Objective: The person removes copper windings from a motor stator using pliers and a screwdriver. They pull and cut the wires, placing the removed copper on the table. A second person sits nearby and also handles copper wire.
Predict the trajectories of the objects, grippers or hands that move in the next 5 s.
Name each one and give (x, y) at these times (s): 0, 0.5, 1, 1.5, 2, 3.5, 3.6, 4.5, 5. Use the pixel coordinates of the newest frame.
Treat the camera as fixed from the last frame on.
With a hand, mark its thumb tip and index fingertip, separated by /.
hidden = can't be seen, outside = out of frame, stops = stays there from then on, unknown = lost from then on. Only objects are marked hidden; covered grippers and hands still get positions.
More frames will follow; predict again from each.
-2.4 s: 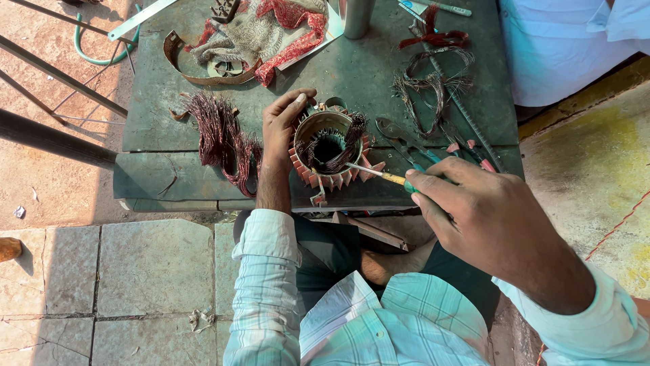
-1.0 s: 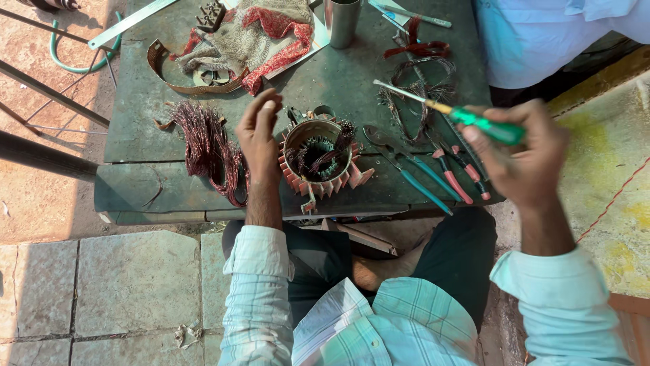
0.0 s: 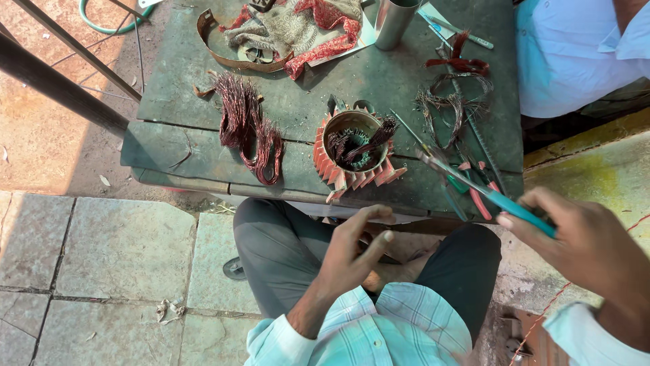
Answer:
finned motor stator with copper windings: (353, 148) (353, 148) (353, 148) (353, 148) (353, 148) (353, 148) (353, 148) (377, 164) (377, 158)
teal-handled pliers: (479, 191) (393, 187) (376, 170) (379, 167) (372, 170) (384, 196) (391, 200) (403, 212) (398, 213)
left hand: (391, 234)/(389, 212) (420, 203)/(429, 211) (407, 193)/(418, 202) (416, 195)/(428, 204) (410, 191)/(421, 198) (306, 139)/(315, 149) (301, 113)/(307, 110) (406, 146)/(389, 120) (398, 118)/(377, 110)
right hand: (498, 222)/(517, 216) (450, 156)/(463, 140) (408, 124)/(429, 108) (424, 124)/(451, 101) (405, 129)/(427, 114) (436, 235)/(415, 194) (435, 243)/(411, 199) (412, 237)/(403, 231) (390, 248)/(394, 245)

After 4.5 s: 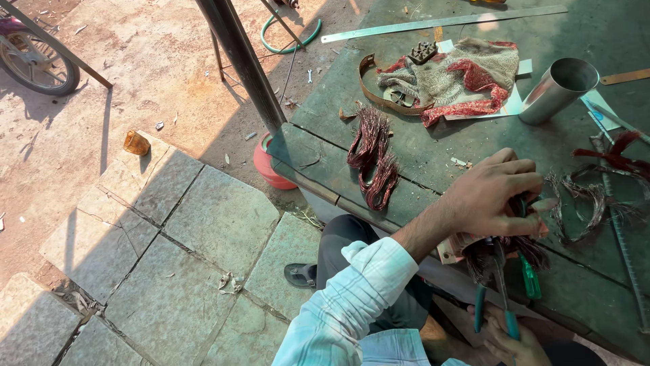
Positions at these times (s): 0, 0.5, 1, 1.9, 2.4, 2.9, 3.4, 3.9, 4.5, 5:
finned motor stator with copper windings: (493, 232) (500, 223) (496, 217) (492, 207) (484, 213) (476, 218) (499, 248) (475, 227) stops
teal-handled pliers: (494, 290) (489, 293) (482, 289) (501, 264) (490, 275) (477, 287) (463, 301) (461, 301) (467, 306) (468, 301)
left hand: (539, 228)/(526, 194) (542, 196)/(516, 179) (518, 181)/(503, 166) (534, 178)/(525, 157) unknown
right hand: (492, 321)/(480, 308) (466, 322)/(470, 320) (469, 317)/(468, 328) (472, 278)/(468, 289) unknown

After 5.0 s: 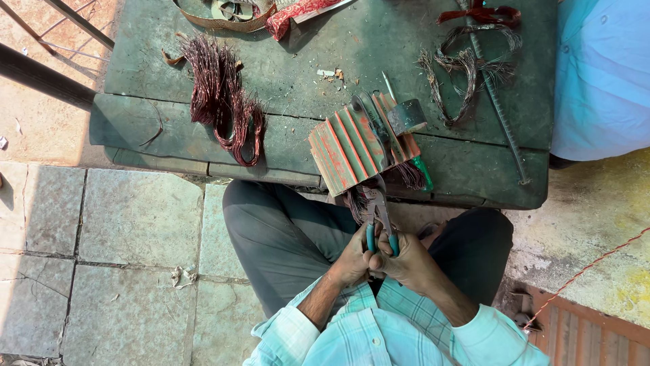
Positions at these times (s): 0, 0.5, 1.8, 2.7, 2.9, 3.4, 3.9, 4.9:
finned motor stator with copper windings: (362, 143) (362, 143) (348, 118) (344, 103) (342, 100) (371, 159) (363, 134) (363, 134)
teal-handled pliers: (379, 222) (377, 222) (379, 187) (368, 162) (367, 164) (383, 225) (374, 215) (365, 216)
left hand: (369, 258)/(385, 231) (376, 249)/(377, 227) (347, 44)/(338, 26) (329, 26)/(317, 11) (332, 20)/(320, 8) (392, 163)/(374, 138) (368, 247)/(370, 231) (367, 240)/(362, 253)
right hand: (374, 262)/(391, 261) (373, 256)/(401, 255) (385, 212)/(362, 215) (360, 185)/(360, 192) (357, 192)/(363, 197) (372, 237)/(374, 238) (370, 244)/(365, 225) (353, 249)/(371, 251)

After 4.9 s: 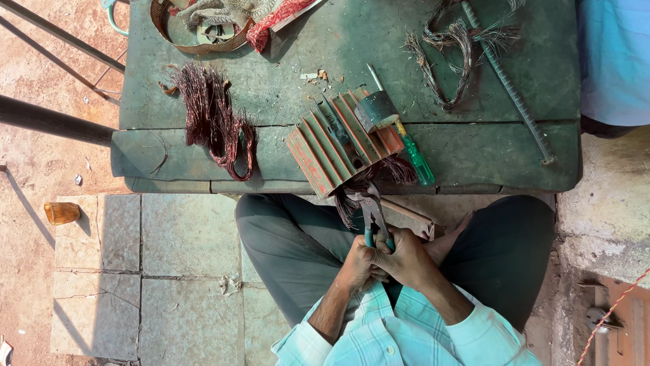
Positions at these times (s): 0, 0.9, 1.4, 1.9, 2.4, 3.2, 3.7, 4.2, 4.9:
finned motor stator with copper windings: (342, 142) (342, 142) (342, 142) (342, 142) (342, 142) (339, 144) (339, 144) (343, 134) (357, 141)
teal-handled pliers: (374, 221) (374, 220) (375, 221) (428, 227) (477, 133) (488, 148) stops
left hand: (387, 243)/(385, 256) (386, 240)/(382, 254) (387, 244)/(387, 253) (410, 269)/(402, 256) (384, 204)/(362, 149) (322, 91)/(335, 65) (329, 96)/(338, 69) (322, 86)/(325, 72) (353, 123)/(352, 108)
right hand: (364, 257)/(390, 255) (362, 252)/(385, 251) (361, 254)/(388, 251) (442, 258)/(441, 250) (472, 168)/(506, 155) (372, 150)/(369, 145) (367, 165)/(353, 155) (368, 142)/(365, 137) (526, 72)/(549, 58)

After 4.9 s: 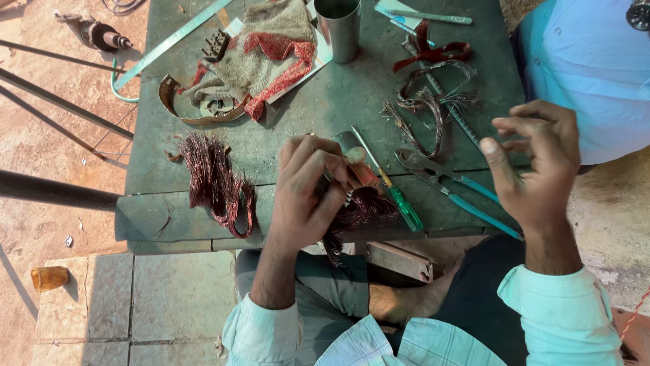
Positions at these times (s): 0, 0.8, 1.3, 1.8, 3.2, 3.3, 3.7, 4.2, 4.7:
finned motor stator with copper windings: (343, 195) (335, 218) (338, 203) (336, 195) (342, 202) (342, 204) (340, 209) (335, 211) (333, 209)
teal-handled pliers: (452, 186) (452, 186) (452, 186) (452, 186) (446, 190) (446, 188) (484, 226) (407, 292) (398, 281)
left hand: (338, 183)/(336, 172) (365, 230)/(366, 218) (329, 174)/(324, 159) (323, 164)/(316, 152) (352, 205)/(348, 197) (358, 210)/(354, 202) (356, 212)/(352, 207) stops
right hand: (474, 137)/(490, 126) (430, 241)/(436, 225) (356, 286)/(364, 227) (355, 268)/(347, 204) (451, 213)/(465, 198) (453, 210)/(469, 199) (474, 249)/(477, 254) (417, 314)/(436, 329) (390, 293)/(396, 295)

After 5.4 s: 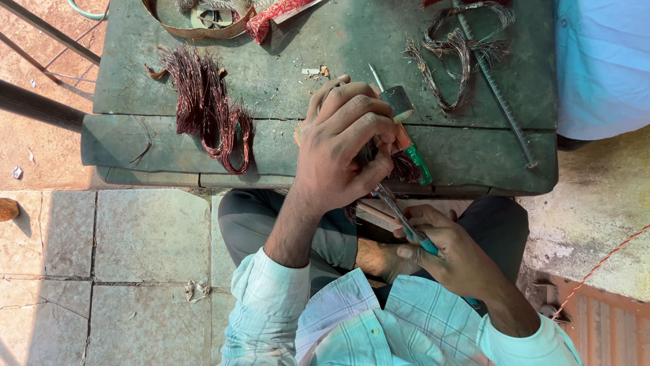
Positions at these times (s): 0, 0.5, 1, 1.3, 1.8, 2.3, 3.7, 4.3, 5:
finned motor stator with copper windings: (353, 145) (363, 151) (361, 149) (362, 148) (360, 150) (360, 152) (359, 157) stops
teal-handled pliers: (410, 228) (414, 237) (409, 231) (409, 235) (397, 240) (385, 242) (437, 234) stops
left hand: (386, 151)/(388, 136) (397, 156)/(389, 142) (399, 158)/(396, 143) (399, 162)/(396, 145) (398, 162)/(395, 147) (399, 165)/(397, 146) (390, 169)/(388, 162) stops
right hand: (399, 254)/(399, 243) (402, 252)/(410, 250) (403, 248)/(413, 246) (406, 257)/(393, 233) (384, 264)/(397, 259) (373, 271)/(370, 273) (445, 271)/(444, 263) (445, 257)/(438, 239) (444, 269)/(435, 251)

